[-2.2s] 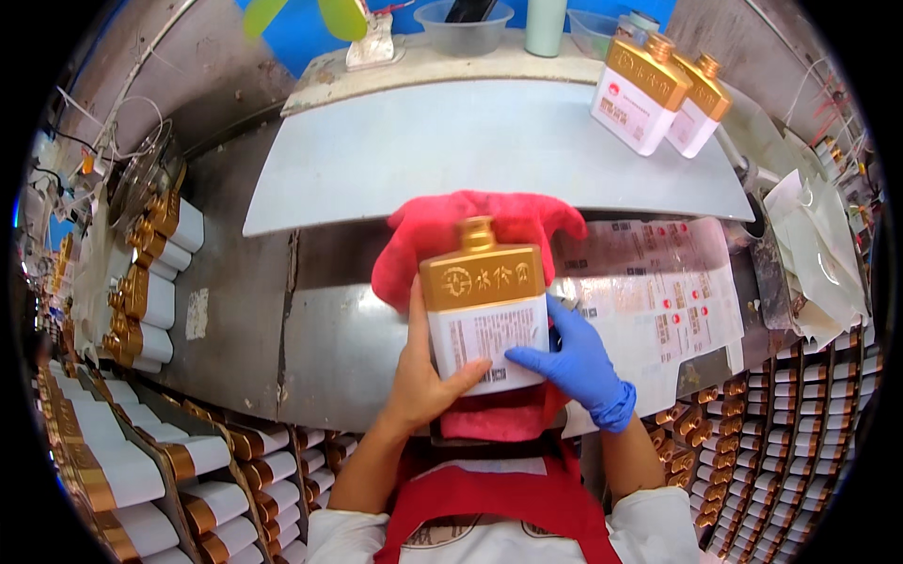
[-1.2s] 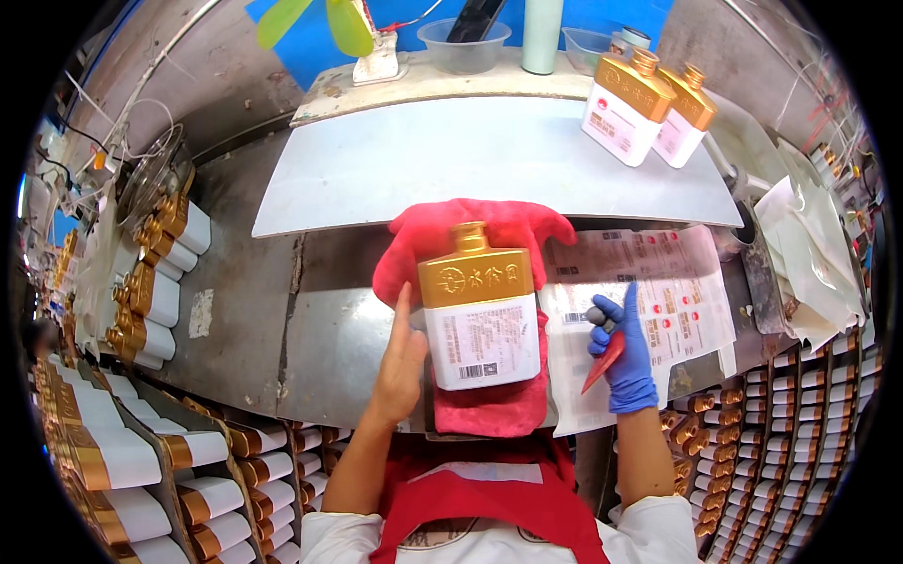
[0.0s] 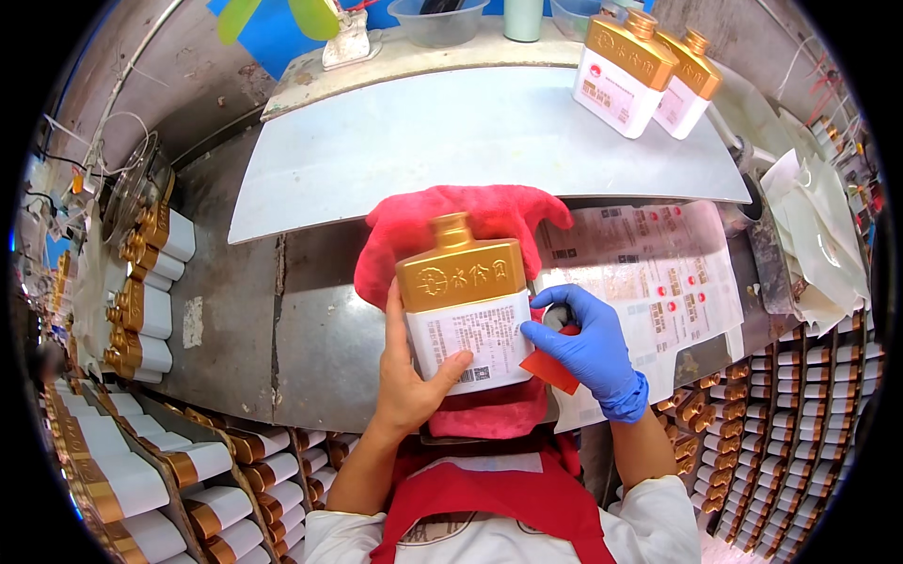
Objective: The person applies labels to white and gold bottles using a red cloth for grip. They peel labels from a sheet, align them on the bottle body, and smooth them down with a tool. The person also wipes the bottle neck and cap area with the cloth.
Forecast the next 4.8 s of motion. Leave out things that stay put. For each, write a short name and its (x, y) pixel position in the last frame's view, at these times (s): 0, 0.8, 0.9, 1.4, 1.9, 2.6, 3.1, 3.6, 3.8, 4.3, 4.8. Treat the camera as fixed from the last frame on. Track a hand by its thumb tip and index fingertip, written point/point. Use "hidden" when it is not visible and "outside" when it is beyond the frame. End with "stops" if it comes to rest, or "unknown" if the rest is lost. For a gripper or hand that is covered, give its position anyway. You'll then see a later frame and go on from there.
red plastic scraper: (550, 369) (552, 374) (537, 369) (554, 380) (549, 379) (546, 380) (559, 381) (564, 387) stops
left hand: (466, 354)/(398, 276) (468, 354)/(400, 276) (464, 353)/(397, 277) (468, 353)/(399, 275) (468, 354)/(400, 276) (468, 354)/(399, 276) (498, 337)/(450, 262) (496, 328)/(473, 255) (501, 326)/(471, 257) (497, 319)/(477, 254) (507, 323)/(477, 255)
right hand: (527, 330)/(537, 308) (520, 329)/(533, 310) (516, 324)/(529, 309) (528, 331)/(536, 311) (523, 328)/(534, 309) (517, 329)/(531, 311) (540, 323)/(533, 314) (543, 334)/(536, 322) stops

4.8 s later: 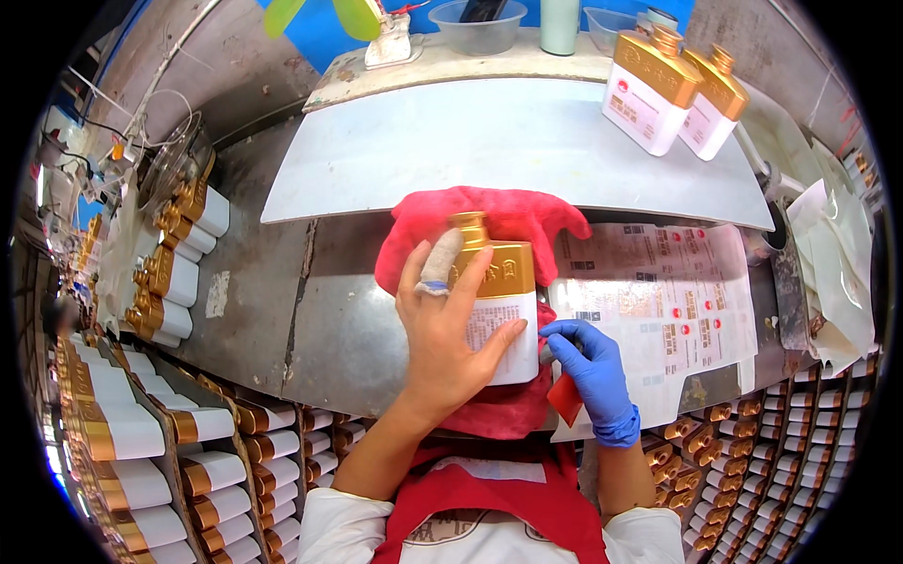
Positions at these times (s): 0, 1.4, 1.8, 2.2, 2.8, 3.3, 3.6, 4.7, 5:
red plastic scraper: (564, 398) (521, 364) (476, 389) (460, 406) (469, 404) (484, 348) (591, 337) (461, 409) (500, 432)
left hand: (513, 323)/(490, 254) (467, 385)/(421, 293) (470, 395)/(428, 305) (462, 391)/(436, 315) (459, 392)/(428, 329) (456, 403)/(462, 396) (465, 409)/(454, 383) (486, 369)/(468, 320) (471, 369)/(455, 324)
right hand: (552, 341)/(543, 333) (540, 392)/(521, 393) (496, 413)/(464, 400) (481, 431)/(450, 419) (466, 408)/(455, 388) (492, 353)/(510, 324) (589, 330)/(612, 309) (479, 431)/(459, 416) (517, 442)/(513, 418)

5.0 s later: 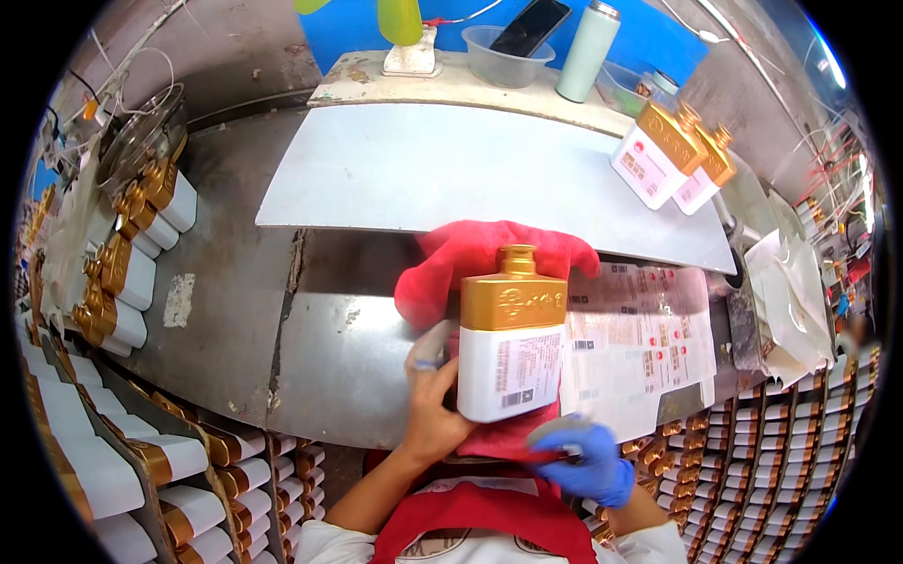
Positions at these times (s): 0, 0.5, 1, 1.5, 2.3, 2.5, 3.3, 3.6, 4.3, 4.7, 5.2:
white and gold bottle: (512, 337) (491, 334) (495, 333) (473, 339) (476, 339) (476, 339) (477, 338) (489, 336) (509, 330) stops
red plastic scraper: (531, 453) (581, 438) (681, 392) (690, 358) (701, 361) (699, 360) (708, 336) (706, 336) (658, 374) (596, 386) (607, 350)
small clear label: hidden hidden hidden hidden hidden hidden (699, 315) (698, 313) (575, 271) (525, 269) (520, 276)
left hand: (491, 396)/(480, 354) (474, 400)/(480, 344) (480, 392)/(481, 348) (458, 399)/(444, 350) (459, 402)/(447, 353) (465, 409)/(454, 357) (462, 406)/(454, 358) (471, 400)/(467, 351) (472, 371)/(450, 314) (508, 275)/(503, 242) (504, 280)/(504, 253)
right hand: (545, 459)/(543, 438) (577, 399)/(568, 373) (683, 354)/(688, 346) (685, 327)/(706, 322) (698, 329)/(697, 330) (698, 328)/(697, 328) (702, 313)/(706, 312) (701, 312)/(704, 311) (613, 308)/(579, 280) (555, 309)/(529, 275) (547, 283)/(536, 283)

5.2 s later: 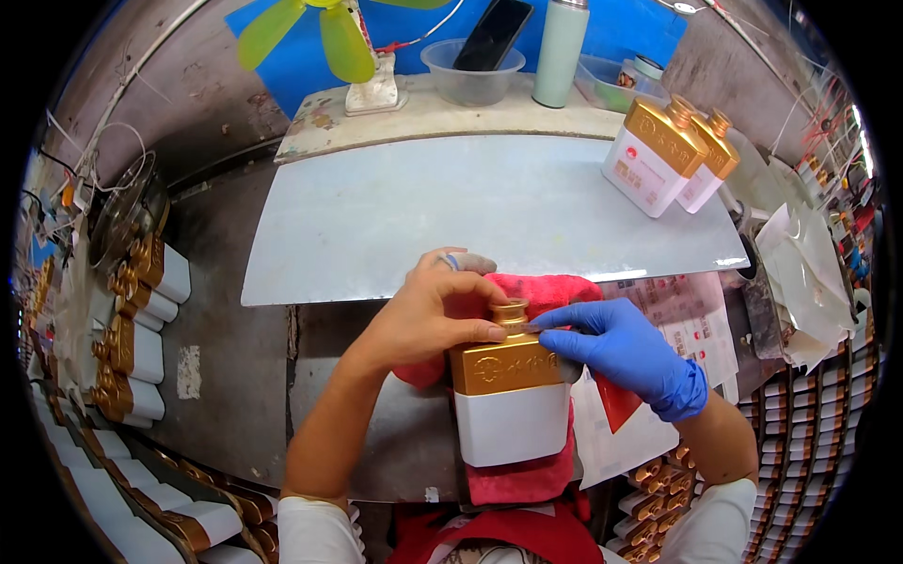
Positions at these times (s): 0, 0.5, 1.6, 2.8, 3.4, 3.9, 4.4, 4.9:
red plastic scraper: (617, 399) (608, 383) (600, 389) (597, 385) (601, 383) hidden hidden hidden
left hand: (501, 337)/(498, 306) (499, 334)/(502, 304) (490, 342)/(486, 333) (490, 337)/(486, 325) (484, 337)/(481, 323) (489, 337)/(503, 302) (488, 336)/(505, 309) (476, 340)/(493, 313)
right hand: (546, 338)/(536, 332) (536, 329)/(542, 335) (536, 329)/(535, 328) (533, 327)/(534, 327) (539, 322)/(541, 320) (546, 389)/(529, 340) (545, 363)/(539, 302) (574, 342)/(560, 306)

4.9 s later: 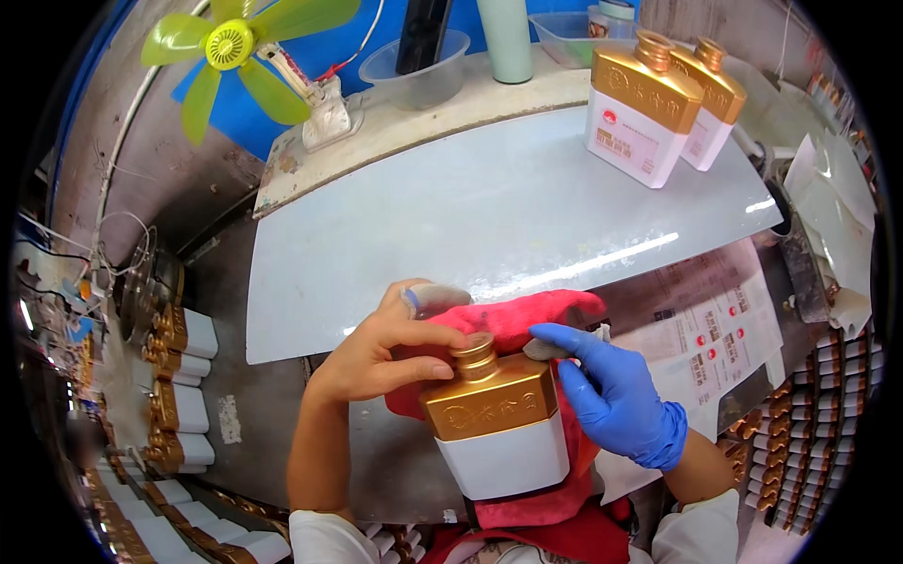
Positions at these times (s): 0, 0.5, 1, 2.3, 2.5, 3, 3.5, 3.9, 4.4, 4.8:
red plastic scraper: hidden hidden (590, 397) (586, 418) (586, 417) (583, 419) (595, 415) hidden hidden hidden
small clear label: (477, 367) (465, 374) (480, 365) (500, 362) (501, 361) (494, 363) stops
left hand: (450, 379)/(466, 348) (443, 395)/(448, 359) (454, 377)/(471, 346) (461, 369)/(489, 338) (468, 372)/(487, 343) (473, 372)/(480, 344) (466, 374)/(469, 348) stops
right hand: (562, 369)/(540, 330) (534, 361)/(524, 354) (510, 355)/(529, 346) (525, 359)/(534, 355) (521, 359)/(531, 355) (510, 364)/(520, 356) (536, 340)/(535, 328) (534, 398)/(517, 383) (535, 369)/(524, 347) (536, 357)/(526, 336)

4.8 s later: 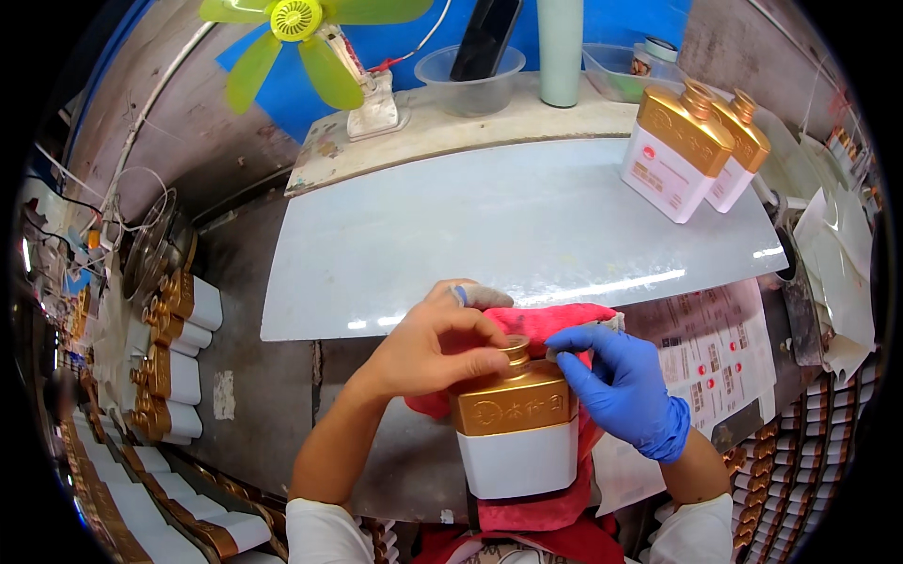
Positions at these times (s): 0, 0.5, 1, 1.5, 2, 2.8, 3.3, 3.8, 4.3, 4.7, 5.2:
red plastic scraper: hidden hidden hidden hidden (592, 464) (620, 465) (654, 471) (666, 461) (663, 475) (681, 492) (647, 495)
left hand: (499, 366)/(501, 348) (513, 372)/(499, 350) (508, 370)/(503, 345) (495, 363)/(505, 343) (500, 367)/(515, 338) (455, 365)/(471, 315) (542, 450)/(501, 376) (447, 393)/(457, 383) (536, 453)/(526, 394) (571, 419)/(550, 365) (514, 498)/(467, 433)
right hand: (563, 362)/(556, 341) (562, 357)/(555, 337) (532, 431)/(521, 371) (550, 399)/(541, 338) (579, 385)/(558, 319) (627, 397)/(574, 349) (664, 410)/(645, 369) (675, 402)/(664, 365) (681, 413)/(666, 379) (702, 438)/(695, 400) (680, 414)/(639, 415)

